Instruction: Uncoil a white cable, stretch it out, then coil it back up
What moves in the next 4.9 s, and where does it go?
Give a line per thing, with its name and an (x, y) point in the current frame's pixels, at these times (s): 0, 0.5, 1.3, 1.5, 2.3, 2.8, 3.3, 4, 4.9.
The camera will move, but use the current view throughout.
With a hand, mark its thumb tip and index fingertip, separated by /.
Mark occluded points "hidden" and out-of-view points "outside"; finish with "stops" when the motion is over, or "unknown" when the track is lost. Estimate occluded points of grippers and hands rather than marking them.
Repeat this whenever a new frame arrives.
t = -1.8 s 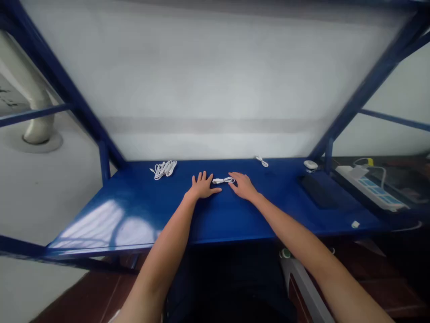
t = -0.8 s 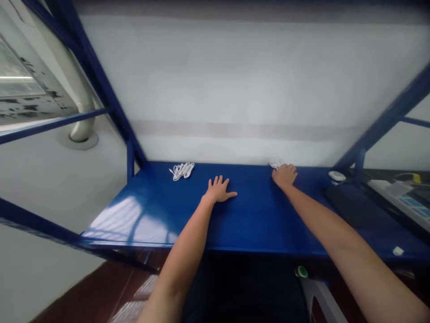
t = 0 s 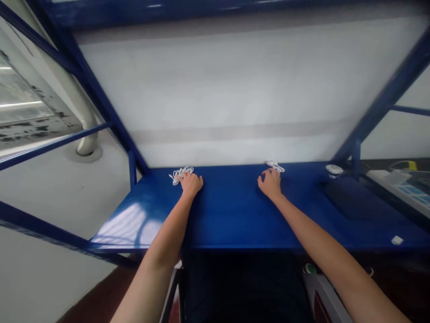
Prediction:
white charging cable: (187, 171) (238, 184) (240, 189) (241, 188) (238, 190) (240, 191) (242, 188) (242, 192) (243, 192)
left hand: (201, 177)/(194, 177) (250, 192)/(242, 190) (236, 187)/(236, 186) (244, 192)/(240, 188) (235, 192)/(237, 193) (237, 193)/(237, 196) (240, 196)/(238, 195) (238, 191)/(239, 193) (224, 194)/(220, 192)
right hand: (260, 176)/(261, 174) (261, 176)/(262, 175) (247, 188)/(243, 186) (247, 188)/(243, 187) (241, 193)/(240, 193) (245, 194)/(246, 197) (249, 189)/(246, 191) (249, 189)/(249, 191) (259, 192)/(258, 192)

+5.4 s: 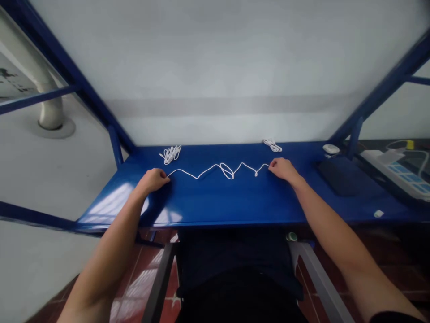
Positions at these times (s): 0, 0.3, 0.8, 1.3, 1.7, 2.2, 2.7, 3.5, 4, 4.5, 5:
white charging cable: (225, 170) (225, 169) (232, 167) (236, 169) (220, 169) (211, 171) (213, 167) (221, 167) (228, 165) (225, 168) (219, 170)
left hand: (168, 180)/(166, 181) (172, 178)/(172, 175) (207, 163)/(209, 164) (226, 167)/(225, 169) (194, 174)/(194, 175) (166, 179)/(167, 181) unknown
right hand: (270, 169)/(270, 168) (269, 169)/(267, 168) (249, 164)/(250, 166) (245, 165)/(246, 168) (263, 166)/(262, 164) (275, 168)/(276, 167) (278, 166)/(279, 166) (263, 164)/(264, 166) (264, 166)/(263, 167) (248, 162)/(246, 159) (226, 175)/(219, 167)

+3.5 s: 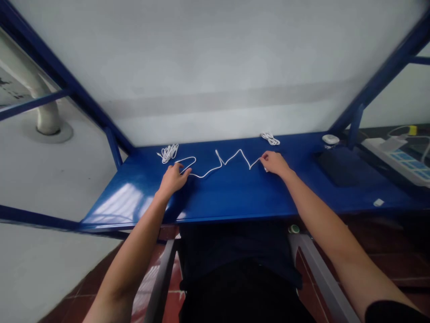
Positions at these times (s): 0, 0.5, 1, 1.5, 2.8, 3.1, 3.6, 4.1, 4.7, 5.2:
left hand: (189, 170)/(184, 167) (224, 152)/(227, 152) (223, 158)/(219, 154) (197, 180)/(197, 176) (195, 172)/(196, 170) (198, 170)/(199, 171) (195, 172)/(194, 168) (178, 172)/(177, 174) (171, 176)/(170, 177) (174, 172)/(173, 175)
right hand: (261, 159)/(261, 160) (262, 160)/(261, 161) (245, 157)/(243, 154) (223, 172)/(216, 163) (221, 172)/(216, 171) (216, 175)/(212, 172) (257, 163)/(257, 164) (275, 164)/(277, 166) (282, 162)/(284, 164) (273, 161)/(274, 162)

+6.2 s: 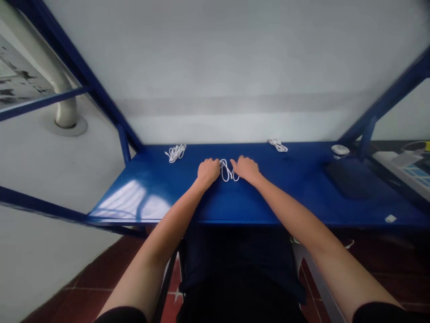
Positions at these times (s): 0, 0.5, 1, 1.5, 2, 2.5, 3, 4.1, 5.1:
white charging cable: (226, 170) (227, 171) (230, 170) (228, 169) (227, 171) (227, 174) (229, 172) (228, 174) (239, 166)
left hand: (220, 162)/(218, 165) (218, 165)/(218, 164) (231, 172)/(230, 174) (231, 173)/(228, 178) (226, 171)/(229, 172) (225, 175)/(228, 177) (226, 176)/(229, 179) (228, 170)/(226, 174) (236, 158)/(233, 168)
right hand: (231, 159)/(241, 162) (226, 167)/(234, 162) (226, 169)/(233, 172) (230, 174)/(229, 174) (231, 173)/(226, 175) (230, 176)/(230, 177) (228, 175)/(226, 170) (231, 176)/(230, 175) (237, 169)/(237, 170)

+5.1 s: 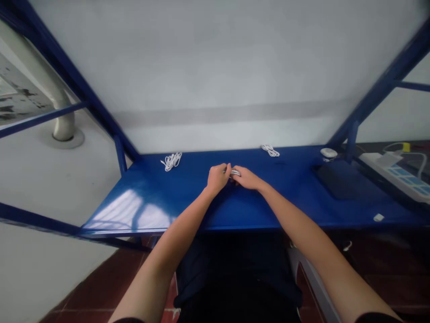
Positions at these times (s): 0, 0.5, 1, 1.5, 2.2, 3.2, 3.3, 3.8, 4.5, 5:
white charging cable: (232, 172) (236, 173) (233, 171) (232, 171) (232, 169) (234, 172) (236, 171) (231, 170) (241, 174) (244, 173)
left hand: (229, 165)/(227, 175) (231, 163)/(236, 171) (225, 159)/(231, 173) (224, 158)/(228, 170) (225, 158)/(226, 167) (232, 165)/(231, 175) (235, 167)/(234, 177) (227, 162)/(227, 173) (245, 177)/(239, 181) (243, 177)/(238, 181)
right hand: (231, 175)/(230, 176) (241, 160)/(239, 169) (237, 160)/(237, 170) (233, 170)/(232, 168) (236, 165)/(236, 167) (234, 164)/(236, 172) (236, 161)/(239, 173) (233, 165)/(232, 171) (238, 164)/(244, 175) (267, 159)/(267, 164)

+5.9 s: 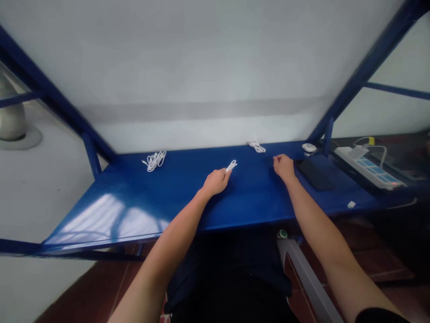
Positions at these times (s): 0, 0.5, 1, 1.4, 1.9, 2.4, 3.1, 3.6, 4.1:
left hand: (230, 171)/(226, 179) (232, 165)/(227, 178) (232, 171)/(229, 173) (230, 172)/(227, 171) (225, 173)/(225, 172) (228, 176)/(225, 176) (228, 166)/(226, 174) (224, 165)/(221, 172) (223, 164)/(222, 171)
right hand: (274, 158)/(273, 159) (226, 163)/(224, 163) (229, 167)/(229, 167) (229, 169)/(230, 170) (223, 173)/(227, 176) (224, 175)/(228, 181) (225, 171)/(228, 177) (225, 169)/(227, 175) (228, 169)/(226, 172)

